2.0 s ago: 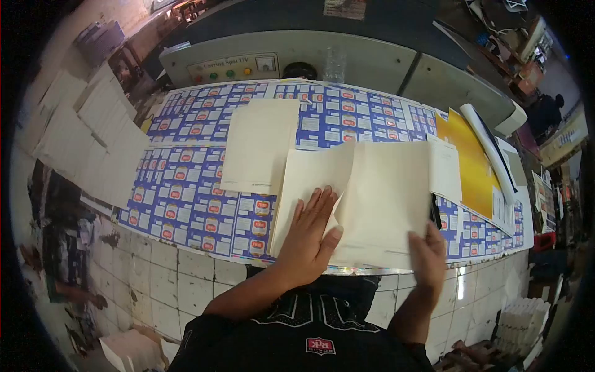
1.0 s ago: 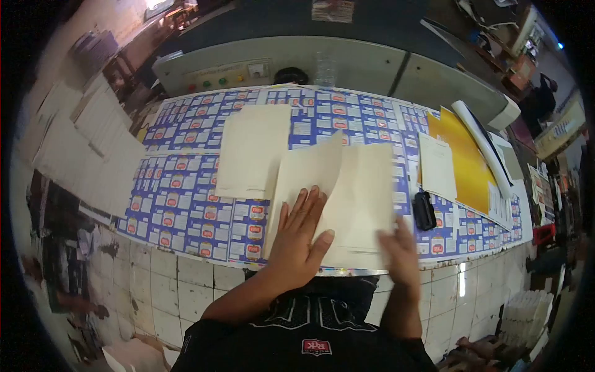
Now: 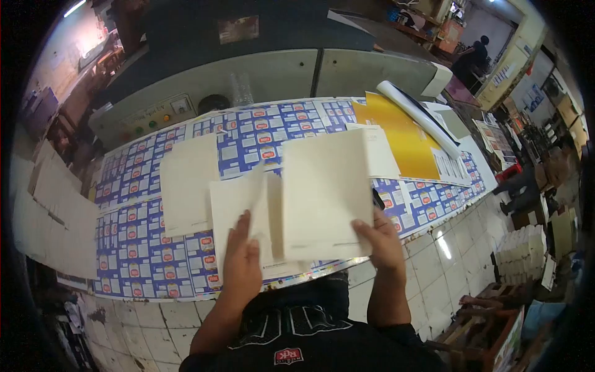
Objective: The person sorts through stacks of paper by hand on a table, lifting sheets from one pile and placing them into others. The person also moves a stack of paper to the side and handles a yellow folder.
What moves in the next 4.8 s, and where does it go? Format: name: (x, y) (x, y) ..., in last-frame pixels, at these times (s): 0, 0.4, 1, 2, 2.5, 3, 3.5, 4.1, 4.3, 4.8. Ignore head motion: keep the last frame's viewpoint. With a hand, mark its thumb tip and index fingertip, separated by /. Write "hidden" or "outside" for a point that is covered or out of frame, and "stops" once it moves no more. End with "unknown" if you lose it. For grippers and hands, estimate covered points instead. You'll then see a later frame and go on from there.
folded cream paper booklet: (326, 196) (258, 221) (373, 184) (185, 192) stops
folded cream paper booklet: hidden hidden hidden (257, 229) (347, 197) (366, 189) (253, 222) (395, 177) (363, 187) (257, 227)
left hand: (262, 242)/(255, 218) (263, 252)/(248, 218) (282, 252)/(263, 223) (169, 197)/(153, 189) (299, 253)/(273, 222) (277, 242)/(264, 216) (252, 253)/(226, 221) (292, 254)/(267, 222) (279, 245)/(263, 220) (268, 251)/(254, 216)
right hand: (356, 220)/(351, 203) (271, 229)/(269, 221) (397, 217)/(398, 193) (287, 240)/(302, 217) (382, 205)/(378, 204) (401, 201)/(396, 198) (277, 226)/(277, 216) (413, 211)/(412, 194) (390, 215)/(389, 198) (288, 227)/(283, 214)

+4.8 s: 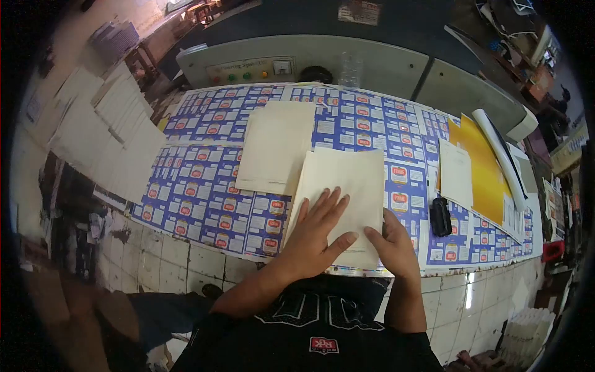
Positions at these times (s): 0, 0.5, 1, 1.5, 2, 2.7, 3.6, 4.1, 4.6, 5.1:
folded cream paper booklet: (344, 209) (449, 208) (348, 201) (437, 205) (349, 206) (454, 205) (419, 197) (388, 206) (271, 145) (276, 147)
folded cream paper booklet: hidden hidden hidden hidden hidden hidden hidden hidden (332, 212) (350, 213)
left hand: (352, 236)/(348, 198) (359, 240)/(350, 206) (353, 241)/(338, 193) (357, 241)/(350, 209) (331, 225)/(320, 192) (362, 246)/(356, 215) (365, 251)/(350, 204) (314, 219)/(312, 180) (243, 146)/(245, 142) (265, 155)/(244, 138)
right hand: (376, 220)/(373, 206) (465, 241)/(469, 223) (380, 222)/(382, 203) (458, 238)/(463, 220) (365, 223)/(364, 206) (469, 238)/(475, 221) (435, 225)/(438, 208) (403, 232)/(407, 209) (356, 215)/(369, 199) (377, 228)/(387, 219)

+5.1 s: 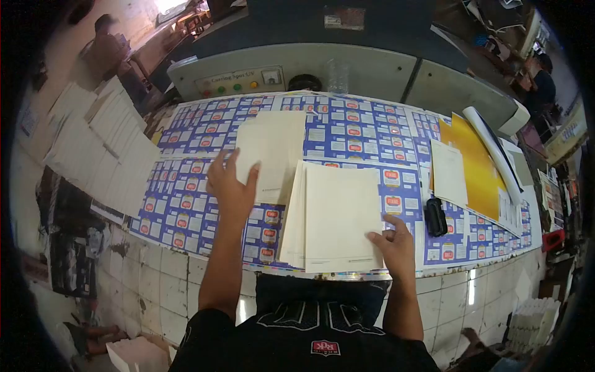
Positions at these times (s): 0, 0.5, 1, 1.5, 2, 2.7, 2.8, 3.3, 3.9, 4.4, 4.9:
folded cream paper booklet: (343, 219) (421, 207) (388, 215) (387, 205) (433, 204) (393, 202) (434, 201) (373, 214) (449, 202) (370, 208) (371, 207)
left hand: (257, 166)/(236, 150) (370, 250)/(356, 211) (353, 239)/(345, 201) (363, 244)/(339, 198) (353, 240)/(348, 214) (356, 247)/(340, 205) (361, 254)/(346, 214) (335, 230)/(331, 198) (361, 255)/(347, 217) (341, 239)/(334, 200) (356, 242)/(336, 196)
right hand: (371, 232)/(381, 223) (444, 228)/(442, 223) (422, 233)/(422, 218) (408, 228)/(410, 211) (449, 234)/(453, 215) (418, 223)/(416, 206) (454, 225)/(456, 208) (397, 230)/(393, 215) (471, 233)/(474, 218) (396, 229)/(396, 209) (405, 226)/(407, 206)

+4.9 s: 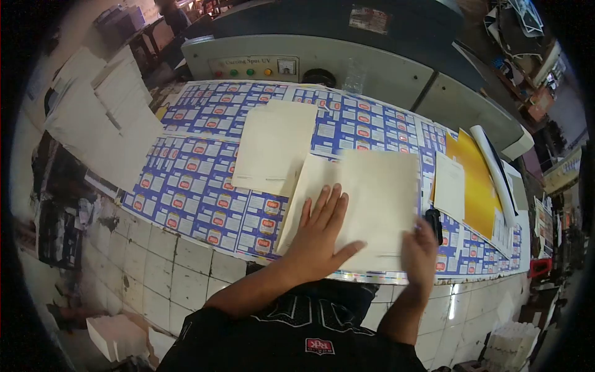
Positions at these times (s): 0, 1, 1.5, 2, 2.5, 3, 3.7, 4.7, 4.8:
folded cream paper booklet: (376, 209) (334, 213) (475, 221) (335, 204) (261, 150) (267, 153) stops
folded cream paper booklet: hidden hidden hidden hidden (329, 211) (358, 214) (439, 218) (441, 216) (403, 214)
left hand: (360, 242)/(345, 195) (334, 242)/(324, 200) (361, 252)/(354, 215) (292, 197)/(288, 178) (242, 140)/(239, 130) (300, 183)/(290, 151) (357, 235)/(352, 204) (351, 240)/(348, 212) (345, 230)/(342, 201)
right hand: (406, 232)/(410, 213) (363, 224)/(362, 207) (481, 256)/(487, 244) (374, 232)/(376, 211) (351, 236)/(375, 221) (383, 240)/(385, 238) (460, 252)/(461, 241) (453, 247)/(458, 231) (424, 240)/(428, 223)

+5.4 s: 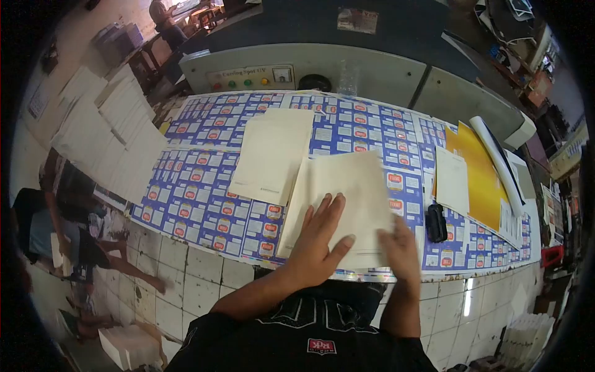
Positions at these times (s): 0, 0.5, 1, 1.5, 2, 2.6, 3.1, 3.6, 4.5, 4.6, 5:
folded cream paper booklet: (351, 210) (444, 212) (330, 215) (465, 202) (447, 204) (334, 212) (453, 208) (453, 208) (331, 215) (341, 212) (470, 220)
left hand: (351, 237)/(341, 196) (350, 241)/(345, 214) (349, 232)/(340, 198) (352, 247)/(345, 217) (350, 248)/(344, 218) (339, 229)/(333, 196) (357, 253)/(347, 215) (353, 252)/(346, 221) (341, 237)/(339, 202) (347, 240)/(340, 201) (356, 260)/(347, 222)
right hand: (380, 232)/(378, 217) (457, 246)/(464, 229) (357, 224)/(357, 210) (471, 240)/(477, 225) (460, 243)/(465, 224) (351, 224)/(353, 206) (467, 244)/(469, 227) (469, 249)/(473, 228) (354, 230)/(353, 215) (369, 233)/(370, 216) (476, 253)/(482, 237)

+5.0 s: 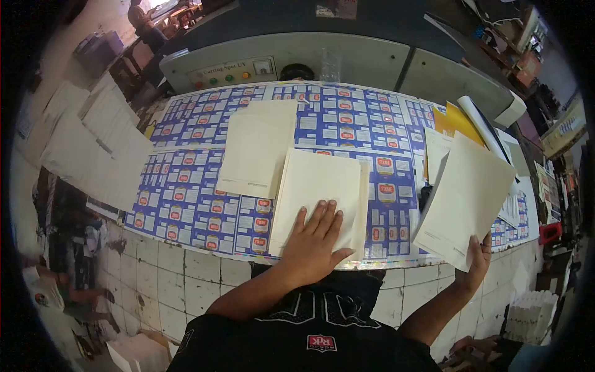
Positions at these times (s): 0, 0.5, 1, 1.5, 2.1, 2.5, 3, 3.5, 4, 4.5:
folded cream paper booklet: (465, 201) (325, 202) (265, 157) (254, 151) stops
folded cream paper booklet: hidden hidden (325, 200) (333, 208) (429, 206) (440, 205) (322, 202) (375, 192) (447, 206) (322, 200)
left hand: (349, 249)/(337, 210) (274, 201)/(267, 184) (232, 164)/(234, 154) (233, 141)/(218, 128) (360, 256)/(349, 213) (348, 242)/(343, 213) (340, 367)/(377, 344) (311, 291)/(310, 284) (348, 244)/(332, 206) (334, 236)/(332, 197)
right hand: (473, 235)/(478, 217) (348, 226)/(349, 202) (320, 220)/(327, 194) (360, 221)/(380, 202) (456, 226)/(452, 225) (463, 229)/(461, 226) (359, 217)/(357, 213) (392, 219)/(396, 200) (459, 240)/(467, 221) (350, 208)/(348, 195)

